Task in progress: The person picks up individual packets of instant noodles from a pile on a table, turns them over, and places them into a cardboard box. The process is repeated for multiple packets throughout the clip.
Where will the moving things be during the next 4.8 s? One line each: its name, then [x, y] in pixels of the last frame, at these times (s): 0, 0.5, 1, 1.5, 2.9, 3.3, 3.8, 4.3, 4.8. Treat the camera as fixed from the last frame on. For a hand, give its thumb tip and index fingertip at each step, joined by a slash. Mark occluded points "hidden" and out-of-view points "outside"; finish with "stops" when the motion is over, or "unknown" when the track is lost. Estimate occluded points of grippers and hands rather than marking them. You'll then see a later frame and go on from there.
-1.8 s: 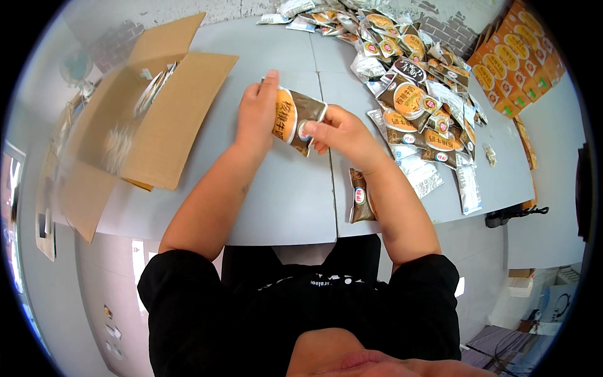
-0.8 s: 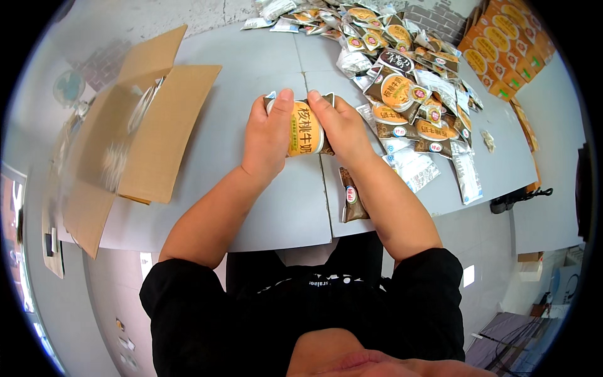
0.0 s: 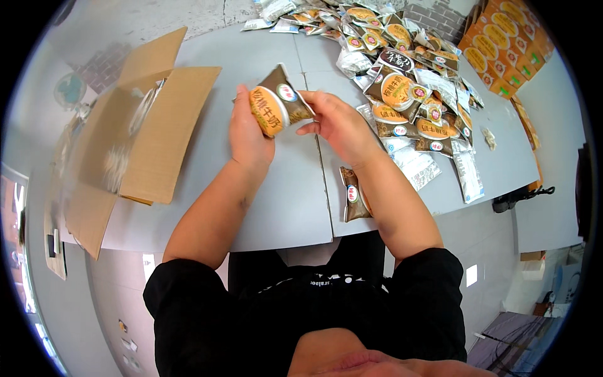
brown and orange packet with white back: [274, 105] [313, 100] [321, 113] [318, 111] [302, 106] [301, 99] [309, 105] [303, 125] [316, 90]
left hand: [239, 90]/[261, 87] [315, 117]/[318, 101] [329, 136]/[327, 123] [322, 128]/[320, 115] [298, 119]/[290, 103] [279, 112]/[287, 93] [271, 98]/[266, 80] [284, 98]/[289, 107] [272, 87]/[293, 100]
right hand: [315, 96]/[295, 96] [336, 83]/[318, 91] [341, 83]/[322, 93] [341, 79]/[322, 87] [319, 92]/[316, 96] [332, 83]/[298, 99] [320, 103]/[306, 92] [313, 102]/[308, 110] [347, 77]/[331, 78]

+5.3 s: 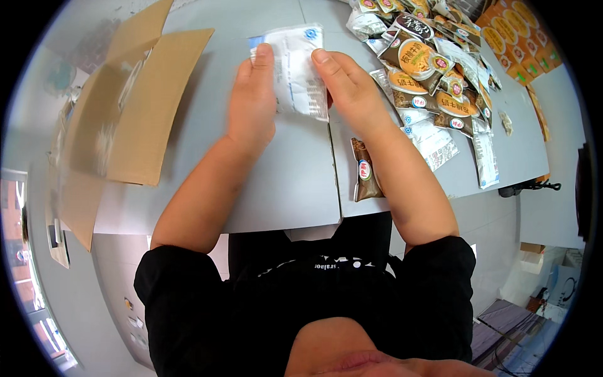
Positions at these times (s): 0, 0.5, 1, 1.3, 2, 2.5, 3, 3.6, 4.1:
brown and orange packet with white back: [292, 73] [303, 80] [312, 86] [317, 84] [329, 77] [322, 81] [137, 23] hidden hidden
left hand: [262, 47]/[283, 57] [273, 52]/[294, 63] [295, 59]/[300, 70] [295, 59]/[301, 78] [317, 70]/[327, 73] [320, 88]/[321, 77] [133, 50]/[126, 40] [123, 96]/[124, 90] [171, 25]/[172, 22]
right hand: [318, 54]/[310, 69] [322, 56]/[308, 64] [314, 68]/[310, 69] [328, 54]/[315, 60] [337, 53]/[328, 52] [362, 44]/[349, 47] [335, 55]/[332, 67] [329, 63]/[328, 75] [312, 69]/[315, 81]

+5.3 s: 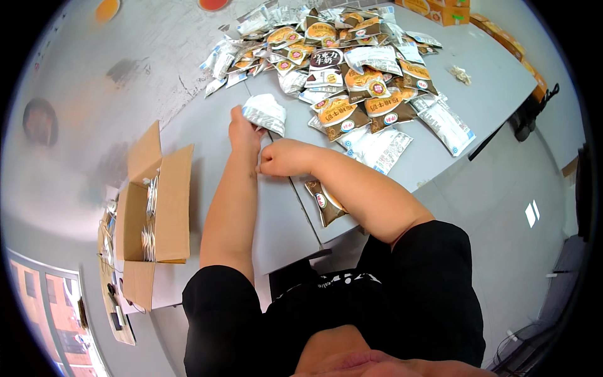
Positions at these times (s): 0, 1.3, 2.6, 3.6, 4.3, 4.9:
brown and orange packet with white back: [265, 114] [267, 137] [282, 147] [266, 139] [258, 149] [260, 148]
left hand: [241, 103]/[254, 104] [277, 145]/[280, 143] [296, 164]/[290, 158] [272, 146]/[275, 142] [230, 132]/[247, 129] [232, 127]/[257, 127]
right hand: [262, 171]/[270, 172] [261, 130]/[262, 130] [278, 104]/[277, 117] [264, 124]/[273, 125] [259, 162]/[267, 154] [260, 161]/[261, 153]

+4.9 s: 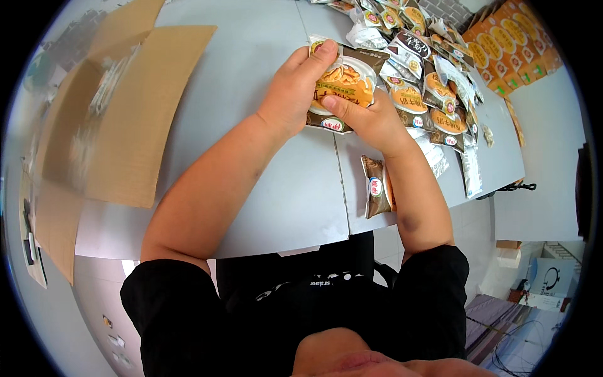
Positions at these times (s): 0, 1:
left hand: [323, 37]/[337, 57] [321, 37]/[311, 35]
right hand: [327, 100]/[320, 89] [321, 106]/[321, 102]

